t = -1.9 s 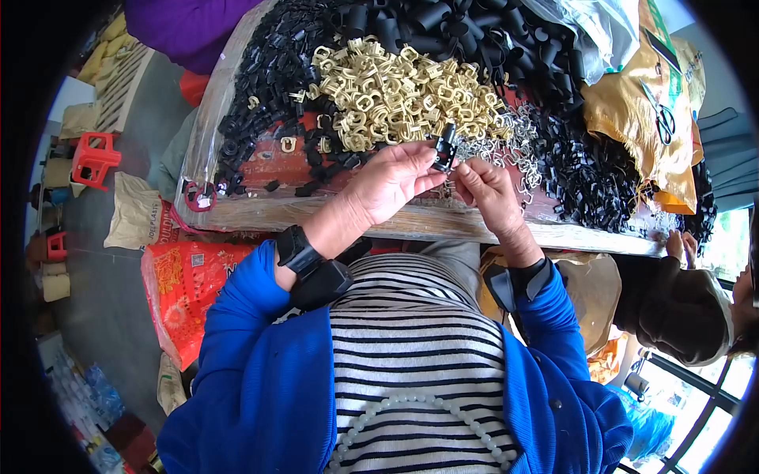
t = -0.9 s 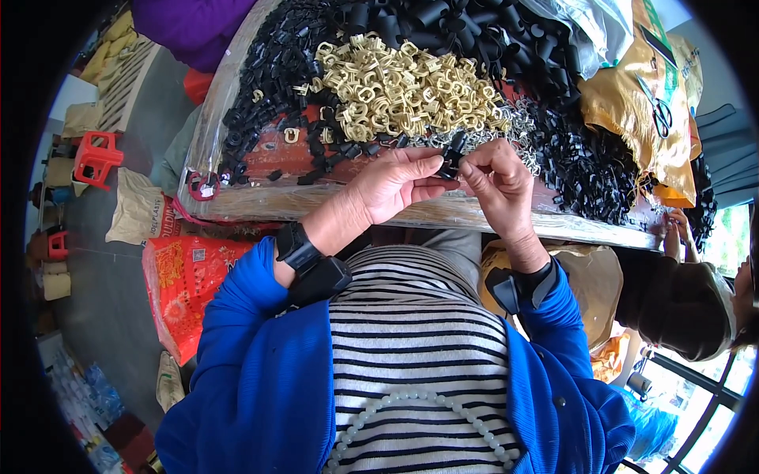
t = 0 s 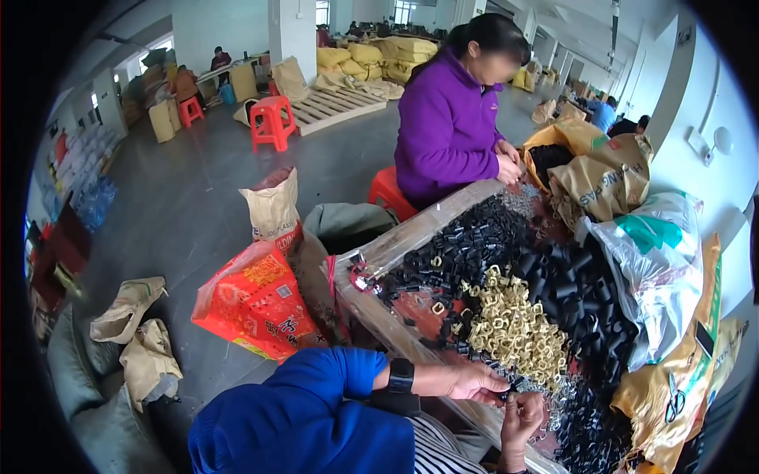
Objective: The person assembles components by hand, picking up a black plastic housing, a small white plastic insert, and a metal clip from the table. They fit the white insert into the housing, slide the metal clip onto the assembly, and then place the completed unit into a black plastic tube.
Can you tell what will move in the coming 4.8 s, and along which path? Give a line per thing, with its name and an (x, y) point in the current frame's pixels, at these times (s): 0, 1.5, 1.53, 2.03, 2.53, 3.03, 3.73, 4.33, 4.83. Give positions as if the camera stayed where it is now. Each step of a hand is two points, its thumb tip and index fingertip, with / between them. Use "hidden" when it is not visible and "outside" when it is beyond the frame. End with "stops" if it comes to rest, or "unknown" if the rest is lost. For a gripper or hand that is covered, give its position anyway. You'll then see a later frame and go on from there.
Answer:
black plastic housing: (510, 389) (470, 367) (470, 369) (472, 369) (478, 365) (472, 362) (463, 349) (478, 364) (481, 361)
left hand: (507, 384)/(510, 386) (461, 376)/(470, 364) (461, 377)/(469, 364) (462, 378)/(473, 364) (470, 376)/(480, 363) (468, 374)/(477, 361) (457, 355)/(465, 344) (473, 372)/(481, 360) (476, 367)/(483, 358)
right hand: (511, 396)/(515, 401) (531, 435)/(533, 432) (531, 435)/(533, 433) (532, 430)/(535, 432) (539, 429)/(546, 429) (536, 431)/(537, 430) (531, 428)/(535, 427) (547, 409)/(553, 406) (554, 387)/(559, 385)

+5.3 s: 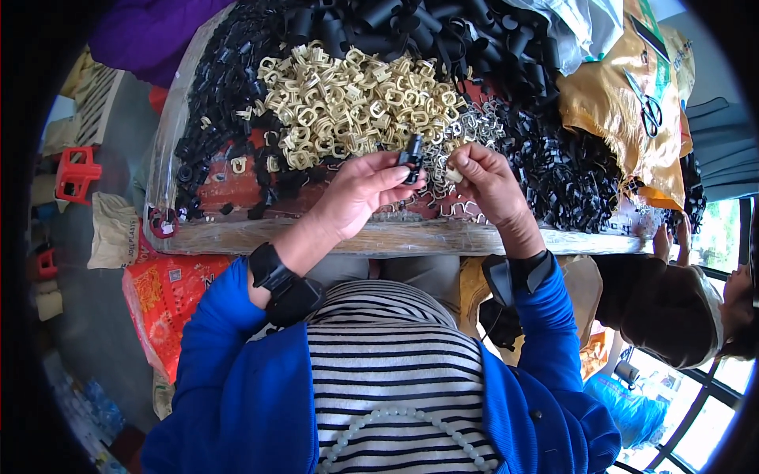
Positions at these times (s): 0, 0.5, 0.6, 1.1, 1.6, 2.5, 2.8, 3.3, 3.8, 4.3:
black plastic housing: (412, 159) (421, 167) (421, 168) (429, 193) (420, 180) (422, 174) (435, 182) (431, 199) (424, 188) (403, 169)
cream plastic insert: (453, 173) (454, 175) (451, 180) (431, 195) (416, 187) (419, 180) (434, 187) (432, 206) (422, 190) (400, 175)
small black plastic cap: hidden hidden hidden hidden hidden (507, 169) (454, 193) (437, 190) (427, 181) hidden
left hand: (399, 170)/(413, 161) (409, 178)/(422, 170) (409, 179)/(422, 172) (415, 189)/(429, 187) (405, 185)/(418, 185) (407, 180)/(419, 178) (422, 187)/(432, 186) (421, 193)/(430, 192) (412, 182)/(424, 191) (390, 166)/(401, 175)
right hand: (461, 155)/(453, 161) (454, 177)/(449, 165) (457, 179)/(453, 166) (437, 187)/(436, 174) (518, 175)/(525, 170) (513, 168)/(506, 169) (462, 189)/(457, 185) (438, 197)/(435, 181) (453, 183)/(452, 168) (516, 83)/(532, 77)

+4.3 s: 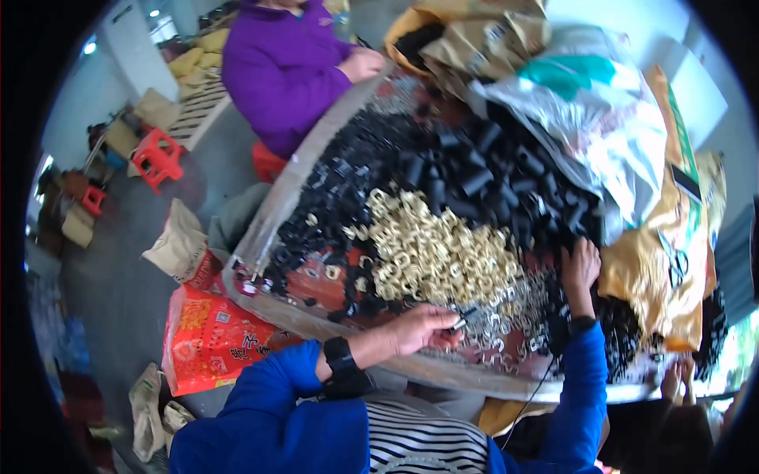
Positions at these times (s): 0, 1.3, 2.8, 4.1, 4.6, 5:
black plastic housing: (463, 319) (452, 327) (464, 355) (472, 356) (478, 352) (477, 347)
black plastic tube: hidden (609, 279) (481, 362) (481, 373) stops
left hand: (454, 315)/(460, 323) (443, 323)/(451, 321) (465, 352)/(468, 347) (478, 371)/(487, 351) (478, 370)/(486, 347) (477, 365)/(485, 343)
right hand: (565, 250)/(579, 244) (626, 270)/(613, 263) (467, 372)/(476, 346) (482, 389)/(475, 342) (499, 382)/(487, 330) (509, 371)/(488, 324)

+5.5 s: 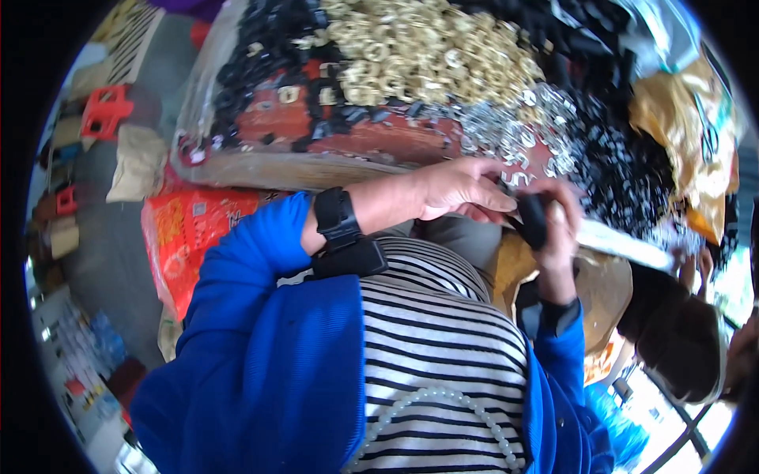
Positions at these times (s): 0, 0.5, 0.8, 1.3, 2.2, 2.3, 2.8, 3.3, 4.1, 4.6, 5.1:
black plastic housing: hidden (240, 100) (257, 106) (313, 97) (423, 119) (431, 120) (460, 147) (461, 160) (465, 157) (468, 145) (484, 130)
small metal clip: hidden hidden hidden hidden hidden hidden hidden hidden hidden (511, 142) (490, 159)
left hand: (508, 195)/(512, 176) (251, 105)/(234, 85) (262, 121)/(253, 98) (310, 97)/(311, 76) (443, 138)/(441, 121) (452, 135)/(455, 122) (446, 136)/(463, 139) (453, 155)/(467, 164) (448, 155)/(469, 160) (448, 144)/(465, 149) (462, 132)/(481, 131)
right hand: (559, 209)/(537, 194) (589, 271)/(596, 267) (551, 200)/(556, 188) (472, 147)/(473, 139) (474, 154)/(477, 155) (471, 157)/(475, 157) (466, 164)/(469, 158) (467, 172)/(467, 165) (514, 143)/(517, 136) (523, 141)/(510, 141) (506, 148)/(491, 146)

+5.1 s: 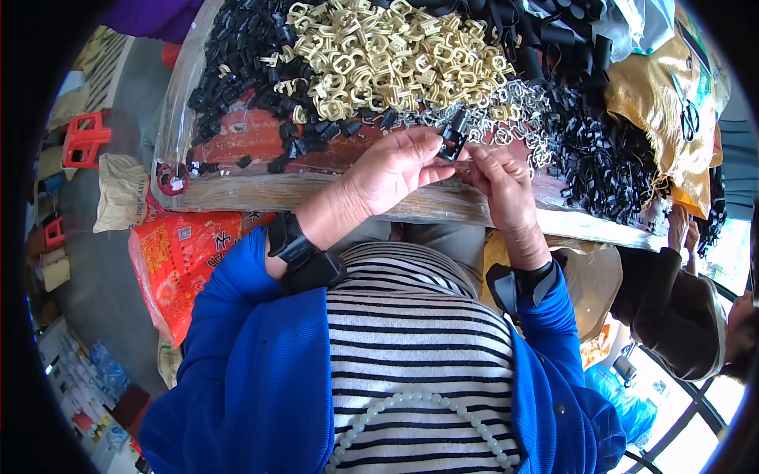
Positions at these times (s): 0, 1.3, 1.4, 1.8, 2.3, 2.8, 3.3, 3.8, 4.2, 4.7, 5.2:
black plastic housing: (454, 135) (457, 155) (456, 155) (456, 159) (450, 148) (447, 159) (455, 160) (454, 170) (456, 164) (452, 169) (447, 171)
cream plastic insert: hidden hidden hidden hidden hidden (510, 120) (465, 149) (461, 161) (463, 162) (458, 163) (450, 164)
left hand: (432, 140)/(451, 136) (441, 153)/(455, 158) (441, 153)/(454, 159) (444, 161)/(456, 166) (435, 149)/(448, 150) (437, 153)/(448, 152) (445, 151)/(456, 153) (447, 158)/(457, 168) (445, 158)/(457, 166) (444, 158)/(454, 166) (438, 161)/(446, 167)
right hand: (479, 150)/(464, 149) (468, 167)/(473, 167) (468, 167)/(472, 166) (463, 175)/(467, 171) (503, 125)/(504, 108) (494, 141)/(495, 144) (463, 150)/(466, 151) (468, 159)/(470, 167) (471, 158)/(470, 166) (465, 157)/(463, 164) (455, 160)/(465, 156)

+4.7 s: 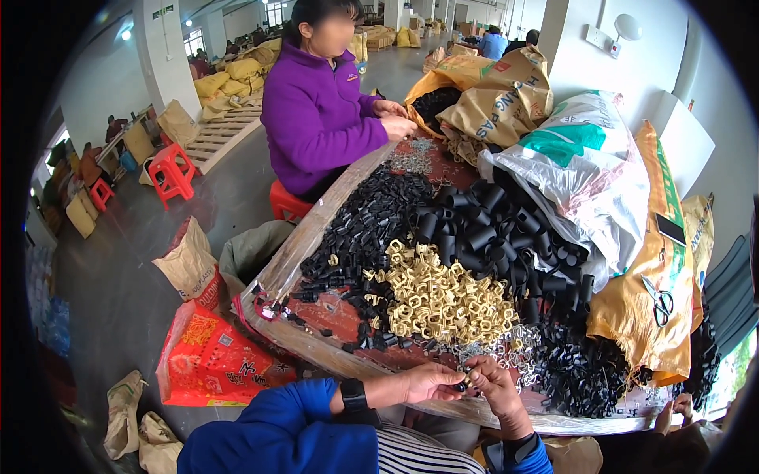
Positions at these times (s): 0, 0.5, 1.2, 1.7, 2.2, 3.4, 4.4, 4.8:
black plastic housing: (464, 382) (460, 382) (462, 375) (460, 370) (462, 370) (481, 378) (475, 365) (473, 359)
small black plastic cap: hidden hidden hidden hidden (540, 352) (487, 376) (474, 364) hidden
left hand: (460, 374)/(466, 380) (456, 375)/(460, 380) (454, 372)/(462, 379) (451, 368)/(461, 375) (455, 368)/(463, 373) (475, 372)/(482, 377) (468, 364)/(474, 369) (467, 360)/(472, 362)
right hand: (474, 374)/(472, 379) (467, 376)/(474, 374) (527, 361)/(533, 354) (536, 354)/(542, 351) (539, 359)/(540, 350) (485, 382)/(490, 372) (523, 334)/(529, 325) (528, 315)/(540, 300)

